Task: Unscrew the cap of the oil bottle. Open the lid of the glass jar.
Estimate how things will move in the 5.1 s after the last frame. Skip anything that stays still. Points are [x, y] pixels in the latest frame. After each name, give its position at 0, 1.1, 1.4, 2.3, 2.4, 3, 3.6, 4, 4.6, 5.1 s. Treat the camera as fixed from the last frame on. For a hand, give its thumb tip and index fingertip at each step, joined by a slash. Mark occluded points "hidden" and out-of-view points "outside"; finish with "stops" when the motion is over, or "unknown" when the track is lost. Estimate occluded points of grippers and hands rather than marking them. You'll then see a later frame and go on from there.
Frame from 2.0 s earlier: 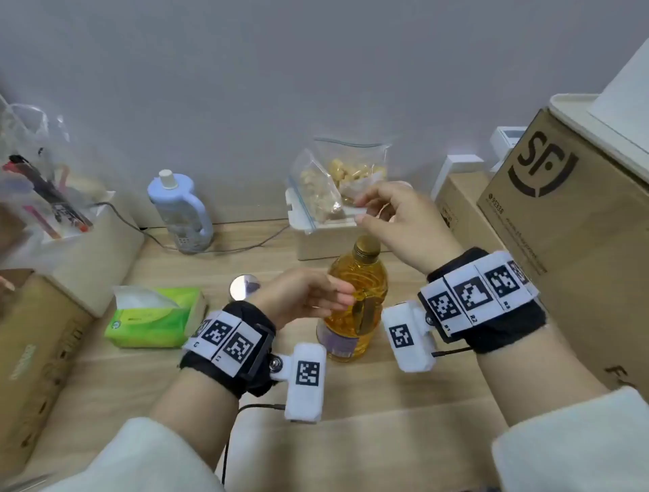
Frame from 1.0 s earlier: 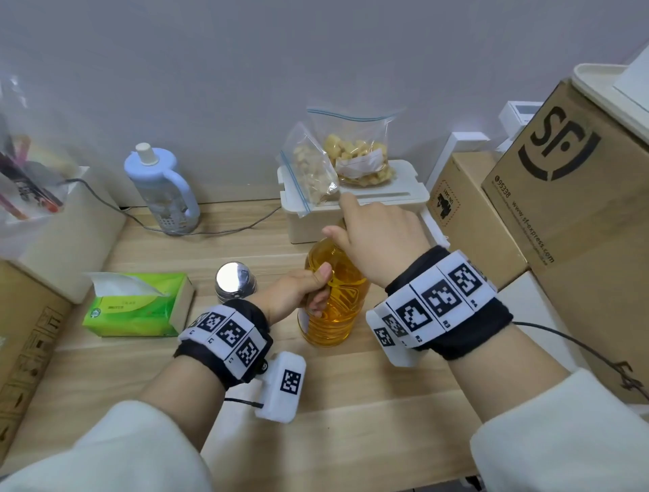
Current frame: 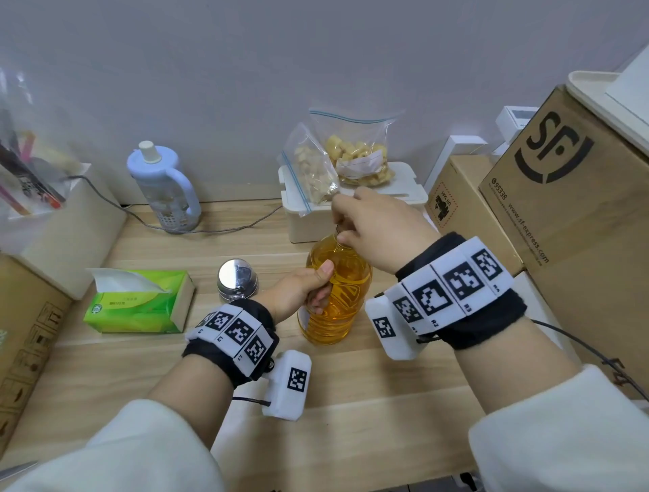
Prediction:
plastic oil bottle: [338, 289] [337, 289] [337, 289] [339, 285] [338, 283] [344, 283] [338, 270] stops
small gold bottle cap: [345, 222] [347, 223] hidden hidden hidden hidden hidden [391, 324] stops
clear glass jar: [237, 290] [237, 290] [237, 290] [237, 290] [237, 290] [237, 290] [237, 290] [237, 290] [221, 291] [199, 311]
jar lid with black handle: [236, 275] [236, 275] [236, 275] [236, 275] [236, 275] [236, 275] [236, 275] [236, 275] [235, 262] [211, 262]
left hand: [331, 255]/[320, 298] [331, 262]/[319, 297] [336, 255]/[319, 297] [337, 262]/[320, 298] [335, 262]/[320, 297] [338, 269]/[325, 303] [313, 282]/[324, 294] [210, 314]/[203, 289] [244, 314]/[228, 276] [226, 340]/[226, 296]
right hand: [330, 229]/[335, 217] [330, 233]/[333, 217] [327, 224]/[336, 215] [349, 194]/[359, 193] [377, 208]/[381, 211] [392, 323]/[385, 319] [374, 193]/[373, 182] [267, 314]/[256, 308] [228, 293]/[233, 253] [225, 304]/[197, 255]

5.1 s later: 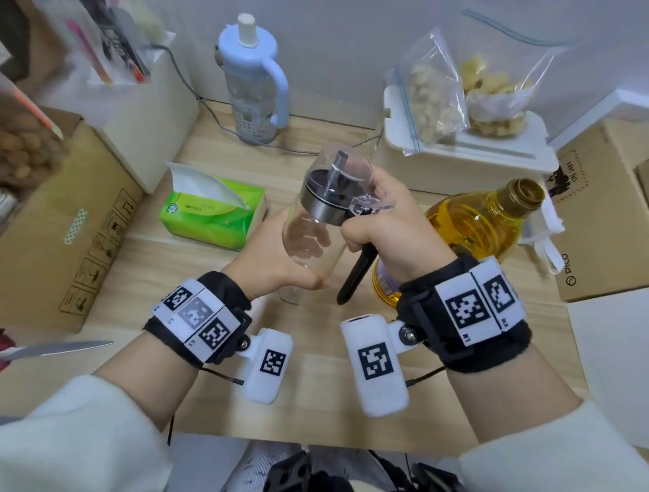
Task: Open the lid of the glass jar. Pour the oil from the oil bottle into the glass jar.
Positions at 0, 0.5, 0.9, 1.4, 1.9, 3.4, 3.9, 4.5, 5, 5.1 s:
plastic oil bottle: [472, 229] [472, 229] [472, 229] [472, 229] [472, 229] [472, 229] [472, 229] [472, 229] [463, 259] [469, 269]
clear glass jar: [307, 243] [316, 252] [305, 261] [300, 270] [308, 246] [264, 274] [244, 256] [333, 263] [348, 276] [346, 286]
jar lid with black handle: [336, 189] [351, 184] [335, 193] [313, 205] [327, 191] [367, 155] [319, 223] stops
left hand: [331, 283]/[326, 231] [331, 281]/[330, 214] [316, 292]/[321, 225] [328, 296]/[307, 221] [346, 277]/[319, 218] [278, 340]/[275, 272] [264, 305]/[255, 257] [361, 302]/[335, 257] [374, 311]/[351, 256] [374, 316]/[354, 260]
right hand: [349, 244]/[325, 175] [369, 236]/[334, 149] [351, 242]/[326, 158] [342, 222]/[348, 189] [284, 217]/[330, 147] [331, 156]/[352, 150] [320, 220]/[321, 226] [400, 288]/[403, 280] [463, 254]/[455, 283] [472, 264]/[470, 297]

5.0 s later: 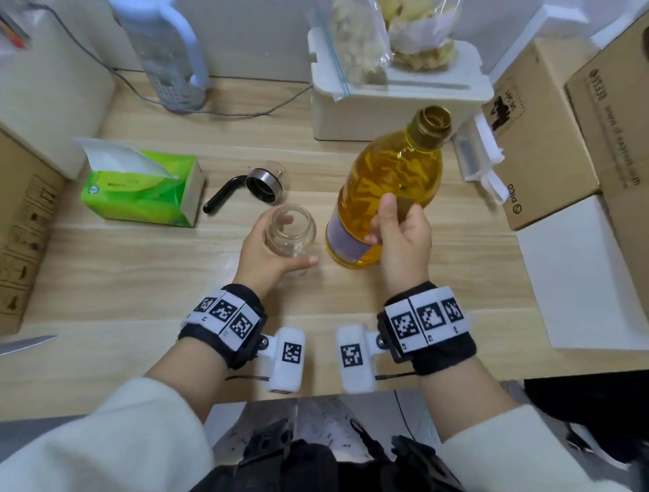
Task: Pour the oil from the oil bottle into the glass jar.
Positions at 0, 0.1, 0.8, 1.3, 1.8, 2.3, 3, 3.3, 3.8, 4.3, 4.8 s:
plastic oil bottle: [387, 191] [391, 199] [365, 256] [378, 270] [385, 275] [384, 276] [371, 275] stops
clear glass jar: [290, 232] [286, 241] [277, 229] [291, 249] [300, 254] [300, 256] [293, 256] stops
left hand: [320, 262]/[292, 211] [317, 265]/[291, 214] [306, 265]/[284, 202] [310, 284]/[300, 220] [313, 289]/[307, 228] [318, 290]/[305, 229] [313, 288]/[295, 231] stops
right hand: [385, 185]/[382, 215] [388, 190]/[398, 228] [350, 262]/[397, 261] [356, 280]/[402, 276] [363, 285]/[411, 281] [360, 287]/[413, 280] [351, 284]/[402, 278] stops

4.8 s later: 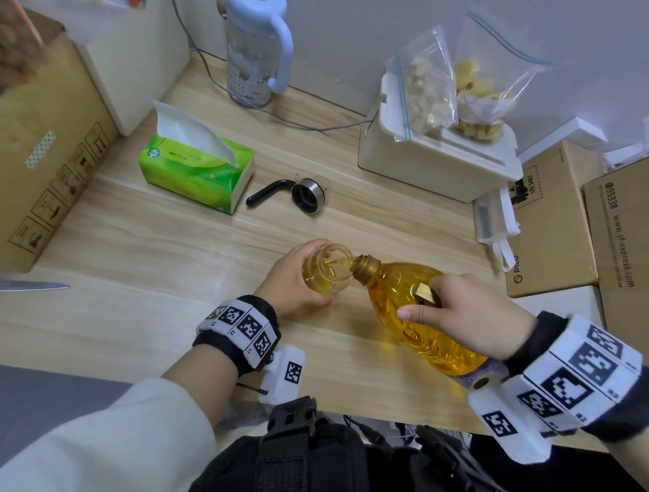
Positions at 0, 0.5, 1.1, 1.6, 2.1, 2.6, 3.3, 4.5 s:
plastic oil bottle: [417, 309] [416, 309] [416, 310] [417, 311] [416, 310] [419, 309] [416, 313] [415, 288]
clear glass jar: [328, 268] [328, 268] [329, 268] [329, 268] [328, 269] [329, 268] [328, 267] [325, 255]
left hand: [338, 303]/[332, 244] [337, 301]/[331, 243] [336, 302]/[333, 243] [337, 301]/[333, 243] [335, 301]/[331, 243] [335, 300]/[330, 243] [337, 301]/[331, 243] [340, 291]/[329, 230]
right hand: [391, 310]/[443, 317] [390, 309]/[442, 316] [390, 312]/[442, 317] [390, 313]/[442, 318] [388, 312]/[443, 316] [391, 313]/[444, 315] [389, 314]/[444, 320] [417, 267]/[451, 293]

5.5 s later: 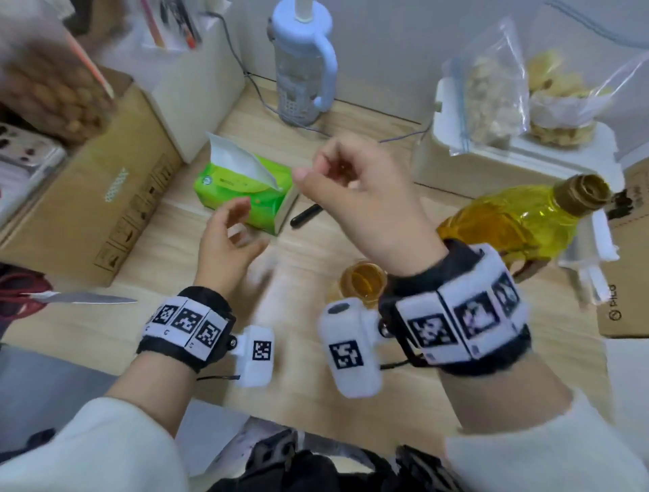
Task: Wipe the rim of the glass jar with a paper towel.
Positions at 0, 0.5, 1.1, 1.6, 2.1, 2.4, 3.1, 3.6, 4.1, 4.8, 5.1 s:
white paper towel: [239, 162] [217, 76] [236, 224] [265, 105] [350, 220] [452, 280] [404, 292] [375, 269] [366, 301] [416, 286] [426, 322]
left hand: [268, 241]/[251, 199] [251, 189]/[227, 168] [244, 181]/[236, 167] [165, 155]/[180, 144] [342, 203]/[361, 193] [361, 252]/[384, 233] [373, 324]/[372, 268] [373, 329]/[369, 288] [354, 290]/[351, 288] [366, 324]/[375, 271] [362, 322]/[368, 268]
right hand: [285, 169]/[314, 178] [249, 34]/[245, 36] [248, 171]/[253, 183] [337, 96]/[328, 106] [361, 243]/[388, 184] [454, 259]/[454, 251] [392, 289]/[386, 267] [377, 264]/[353, 240] [372, 312]/[349, 319] [398, 271]/[385, 256] [407, 302]/[392, 288]

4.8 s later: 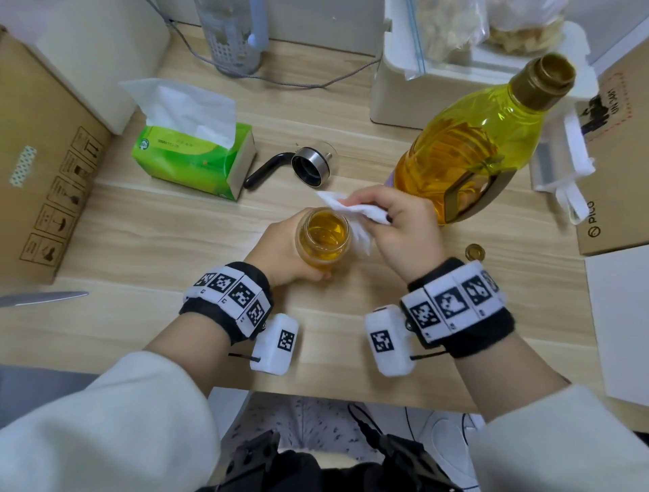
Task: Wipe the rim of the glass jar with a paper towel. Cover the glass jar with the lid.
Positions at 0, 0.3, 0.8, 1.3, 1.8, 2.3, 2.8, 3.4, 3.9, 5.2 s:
clear glass jar: [323, 238] [322, 237] [326, 218] [190, 263] [195, 242] [210, 227] [279, 187] [356, 134] [368, 116] [345, 108]
jar lid with black handle: [311, 165] [311, 165] [311, 165] [311, 165] [306, 166] [316, 158] [253, 95] [394, 19] outside hidden
white paper towel: [355, 215] [364, 252] [299, 248] [176, 207] stops
left hand: [335, 278]/[336, 220] [332, 277]/[331, 220] [327, 269]/[330, 238] [212, 298]/[195, 235] [220, 274]/[201, 215] [237, 262]/[213, 201] [308, 229]/[284, 150] [376, 196]/[338, 103] [387, 196]/[376, 125] [376, 186]/[345, 91]
right hand: [358, 214]/[341, 200] [368, 245]/[352, 233] [350, 239]/[311, 220] [218, 210]/[225, 198] [301, 143]/[343, 150] [305, 134]/[316, 153] [246, 140]/[285, 13] [303, 171]/outside [352, 24]/outside unknown

